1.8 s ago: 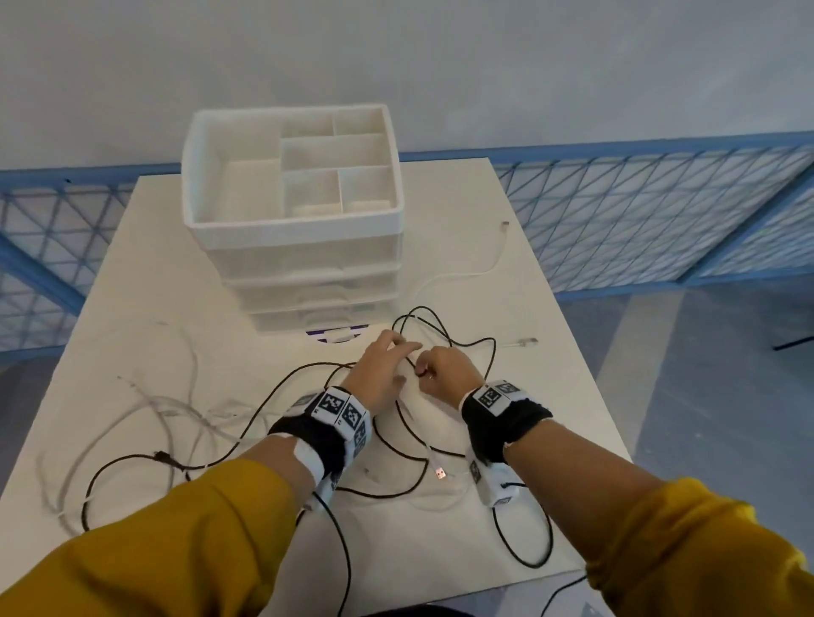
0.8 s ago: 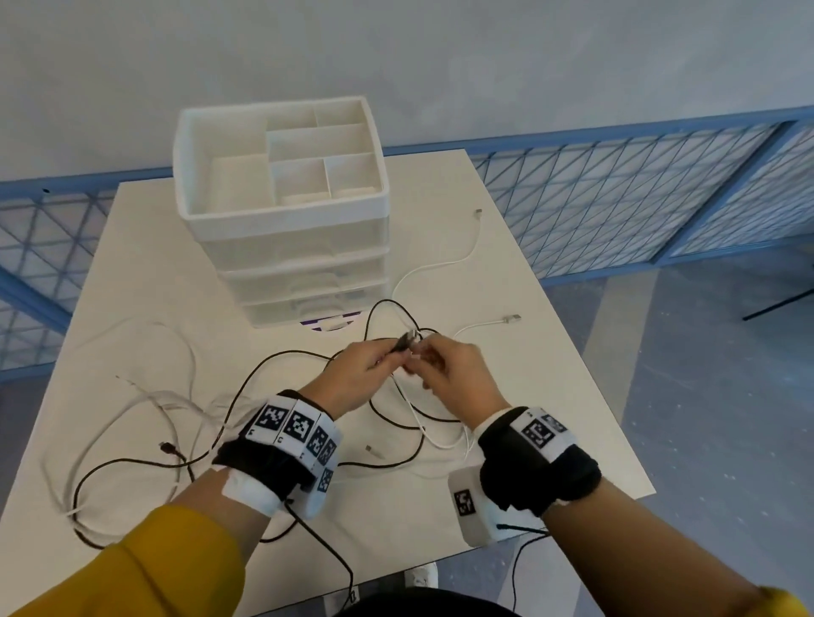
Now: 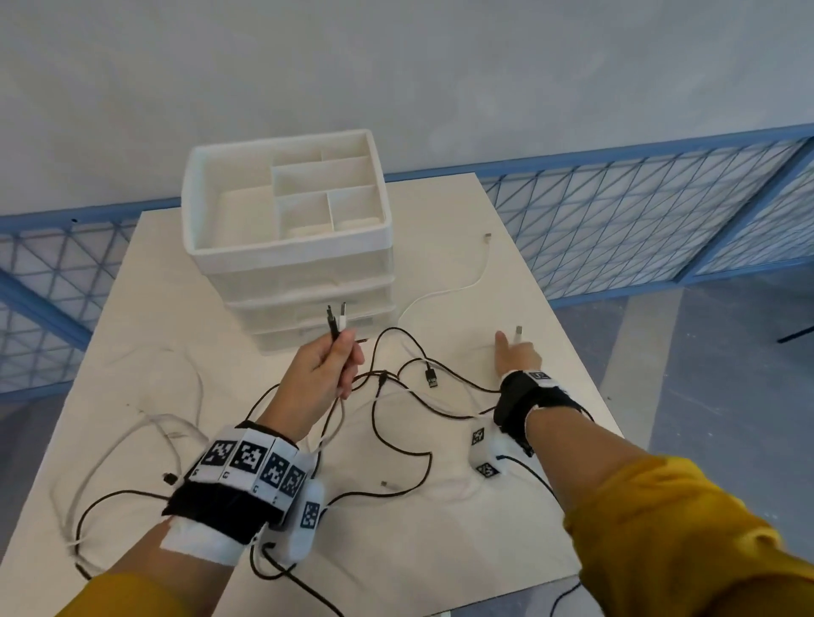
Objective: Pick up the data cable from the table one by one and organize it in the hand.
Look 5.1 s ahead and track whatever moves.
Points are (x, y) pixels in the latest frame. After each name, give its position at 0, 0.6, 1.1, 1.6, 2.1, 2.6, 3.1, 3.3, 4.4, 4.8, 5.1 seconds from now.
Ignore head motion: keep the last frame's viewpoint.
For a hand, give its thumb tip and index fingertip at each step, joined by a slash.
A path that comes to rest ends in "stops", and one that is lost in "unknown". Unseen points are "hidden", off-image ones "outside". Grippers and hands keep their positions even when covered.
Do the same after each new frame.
bunch of black and white USB cables: (346, 369) (330, 375) (352, 356) (360, 350) (321, 346) (306, 336) (309, 339) (311, 340) (302, 384) (318, 256) (306, 199)
left hand: (351, 328)/(363, 363) (328, 335)/(352, 361) (364, 353)/(382, 344) (378, 348)/(400, 336) (344, 329)/(335, 358) (328, 310)/(326, 353) (327, 314)/(334, 353) (329, 316)/(340, 353) (317, 360)/(333, 364) (238, 503)/(228, 484) (229, 514)/(222, 496)
right hand: (499, 332)/(517, 348) (478, 353)/(484, 357) (398, 365)/(413, 393) (362, 321)/(358, 305) (443, 374)/(421, 375) (469, 267)/(481, 270) (477, 308)/(481, 306) (465, 326)/(458, 334) (278, 417)/(269, 379) (297, 264)/(306, 287) (276, 220)/(320, 246)

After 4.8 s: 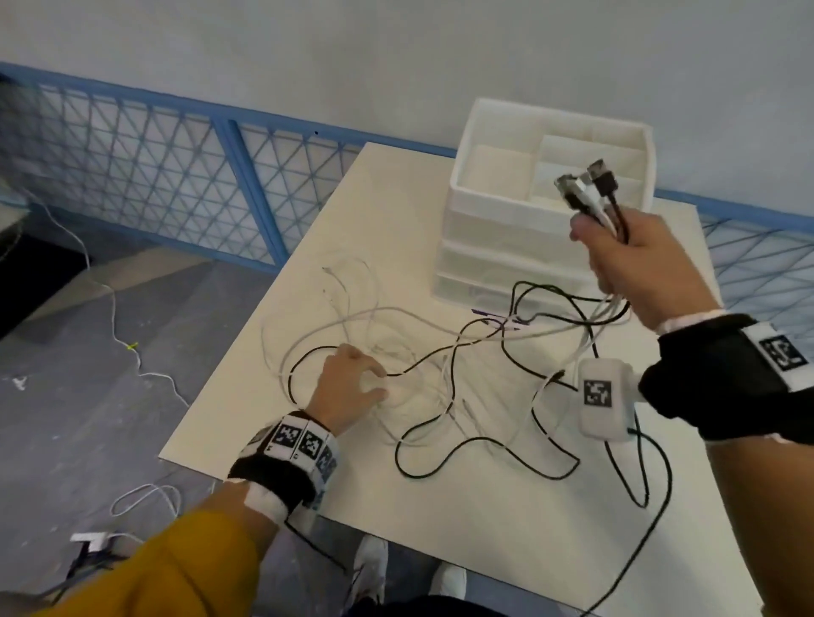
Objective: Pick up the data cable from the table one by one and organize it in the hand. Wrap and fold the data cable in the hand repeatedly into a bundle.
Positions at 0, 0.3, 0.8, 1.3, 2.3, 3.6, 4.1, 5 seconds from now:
bunch of black and white USB cables: (598, 210) (633, 152) (665, 149) (647, 175) (795, 166) (782, 225) (771, 207) (680, 271)
left hand: (389, 393)/(382, 375) (374, 398)/(368, 382) (449, 363)/(442, 368) (459, 360)/(459, 348) (440, 327)/(432, 345) (488, 304)/(494, 276) (635, 302)/(638, 298) (660, 304)/(635, 303)
right hand: (568, 211)/(570, 235) (583, 164)/(622, 201) (607, 153)/(653, 191) (589, 186)/(607, 210) (752, 163)/(750, 219) outside outside (616, 317)/(642, 285)

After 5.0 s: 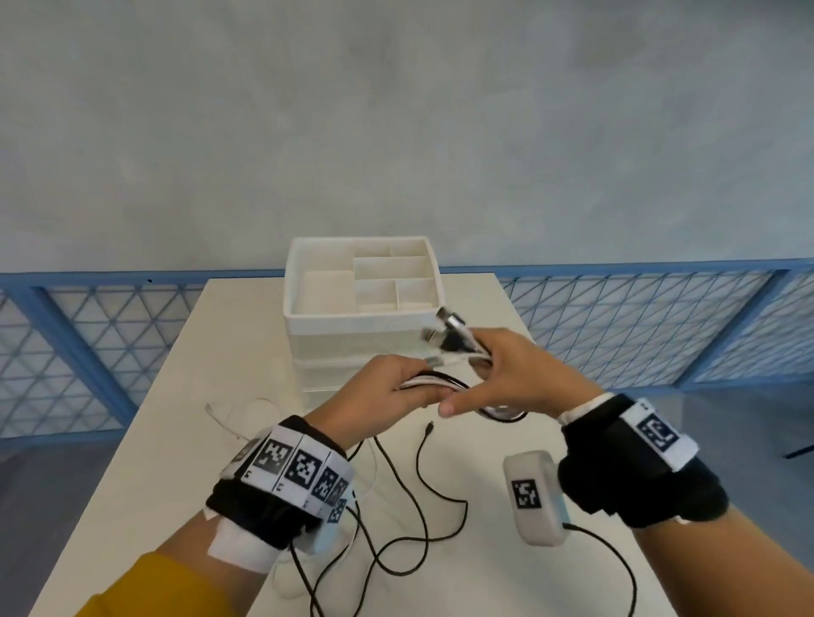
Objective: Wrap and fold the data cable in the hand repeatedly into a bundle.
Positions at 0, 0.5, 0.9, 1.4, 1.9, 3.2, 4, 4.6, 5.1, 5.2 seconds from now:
bunch of black and white USB cables: (464, 363) (504, 308) (494, 292) (532, 258) (502, 273) (546, 251) (525, 252) (476, 309) (547, 253) (536, 259)
left hand: (459, 391)/(452, 391) (398, 384)/(395, 362) (354, 339)/(367, 353) (300, 356)/(306, 348) (395, 362)/(405, 376) (315, 375)/(321, 381) (435, 344)/(385, 255) (463, 318)/(470, 308) (415, 397)/(402, 412) (406, 404)/(389, 417)
right hand: (434, 411)/(444, 380) (470, 319)/(489, 350) (461, 297)/(496, 344) (492, 259)/(517, 305) (459, 274)/(499, 323) (503, 246)/(519, 285) (482, 256)/(489, 291) (423, 317)/(417, 298) (504, 237)/(503, 251) (500, 244)/(508, 268)

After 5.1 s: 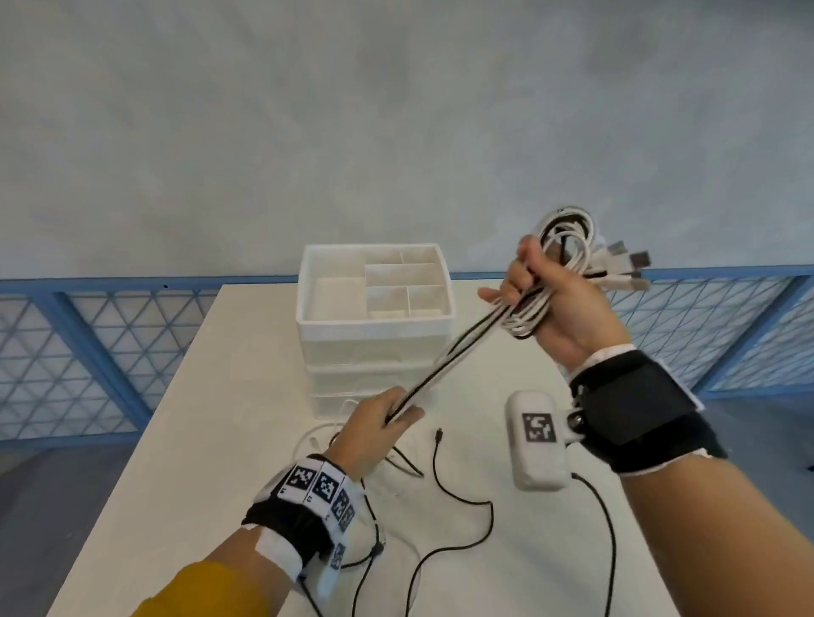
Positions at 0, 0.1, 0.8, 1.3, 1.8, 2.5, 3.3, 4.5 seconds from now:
bunch of black and white USB cables: (560, 261) (548, 267) (590, 231) (568, 266) (551, 263) (498, 368) (559, 284) (549, 266)
left hand: (426, 404)/(413, 419) (417, 411)/(400, 423) (405, 435)/(405, 436) (309, 438)/(303, 441) (346, 436)/(359, 408) (481, 364)/(475, 367) (389, 399)/(349, 418) (327, 453)/(300, 477)
right hand: (516, 245)/(515, 259) (512, 252)/(521, 276) (551, 216)/(552, 243) (532, 259)/(532, 280) (517, 258)/(518, 279) (458, 389)/(462, 369) (521, 272)/(526, 280) (514, 261)/(518, 270)

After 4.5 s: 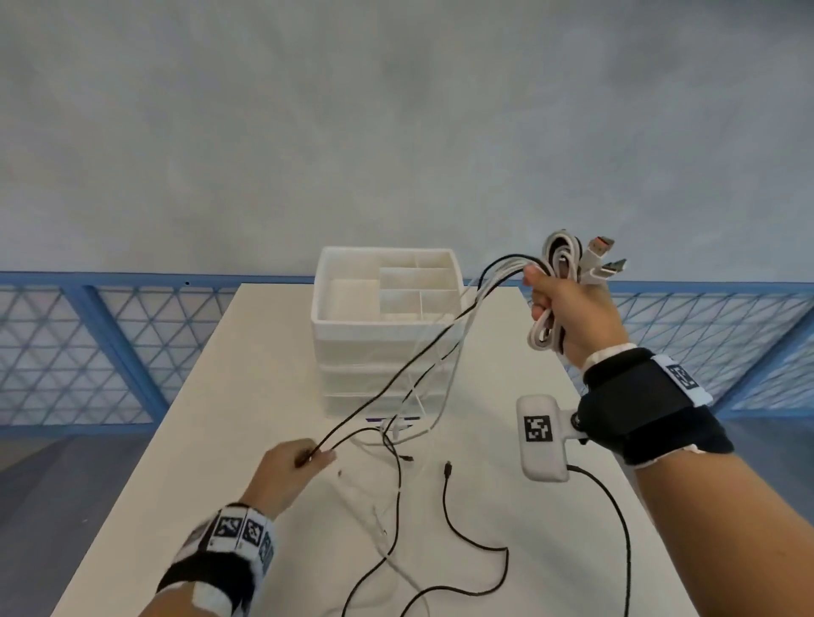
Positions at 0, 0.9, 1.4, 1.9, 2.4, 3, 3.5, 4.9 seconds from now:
bunch of black and white USB cables: (562, 274) (559, 274) (485, 313) (579, 238) (516, 264) (485, 364) (501, 339) (517, 323)
left hand: (335, 450)/(308, 472) (441, 293)/(441, 321) (470, 338)/(474, 327) (364, 387)/(370, 386) (513, 403)/(513, 384) (463, 375)/(460, 379) (413, 336)/(419, 361) (385, 418)/(365, 426)
right hand: (526, 267)/(531, 276) (503, 273)/(512, 297) (437, 317)/(425, 308) (527, 234)/(548, 257) (466, 275)/(504, 293) (447, 400)/(436, 360) (455, 343)/(477, 366) (480, 324)/(473, 329)

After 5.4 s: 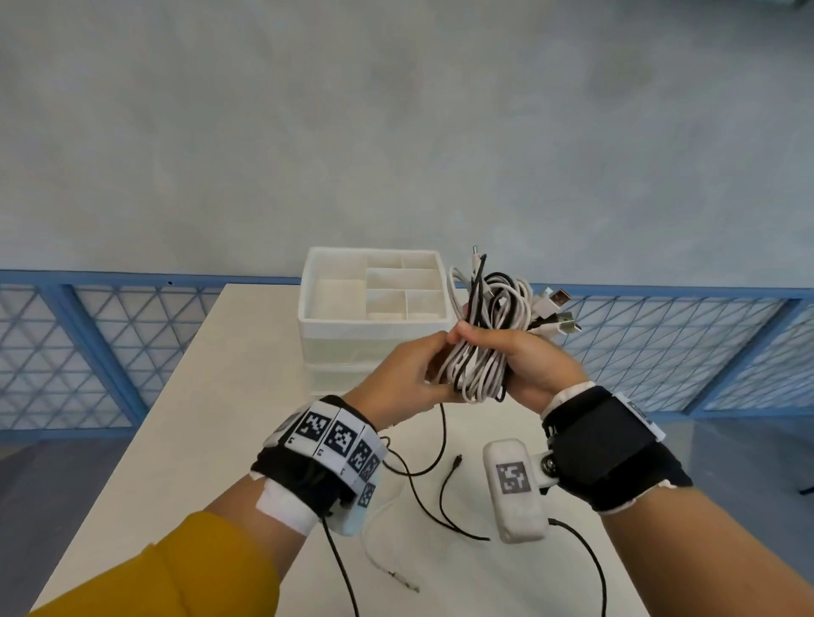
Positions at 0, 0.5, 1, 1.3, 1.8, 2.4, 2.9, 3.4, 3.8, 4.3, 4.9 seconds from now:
bunch of black and white USB cables: (493, 324) (482, 317) (487, 322) (489, 323) (498, 310) (487, 354) (509, 331) (466, 364) (475, 366) (464, 384) (421, 378)
left hand: (479, 390)/(473, 342) (460, 373)/(464, 354) (438, 343)/(449, 324) (443, 345)/(455, 321) (446, 372)/(451, 363) (394, 367)/(386, 370) (442, 408)/(435, 414) (417, 338)/(417, 365) (404, 372)/(408, 393) (397, 373)/(390, 392) (392, 322)/(409, 314)
right hand: (457, 325)/(450, 333) (436, 326)/(439, 329) (459, 323)/(452, 340) (466, 330)/(456, 342) (462, 307)/(469, 309) (461, 380)/(469, 361) (457, 355)/(467, 350) (413, 389)/(446, 410) (434, 375)/(439, 354) (425, 406)/(422, 406) (379, 399)/(384, 402)

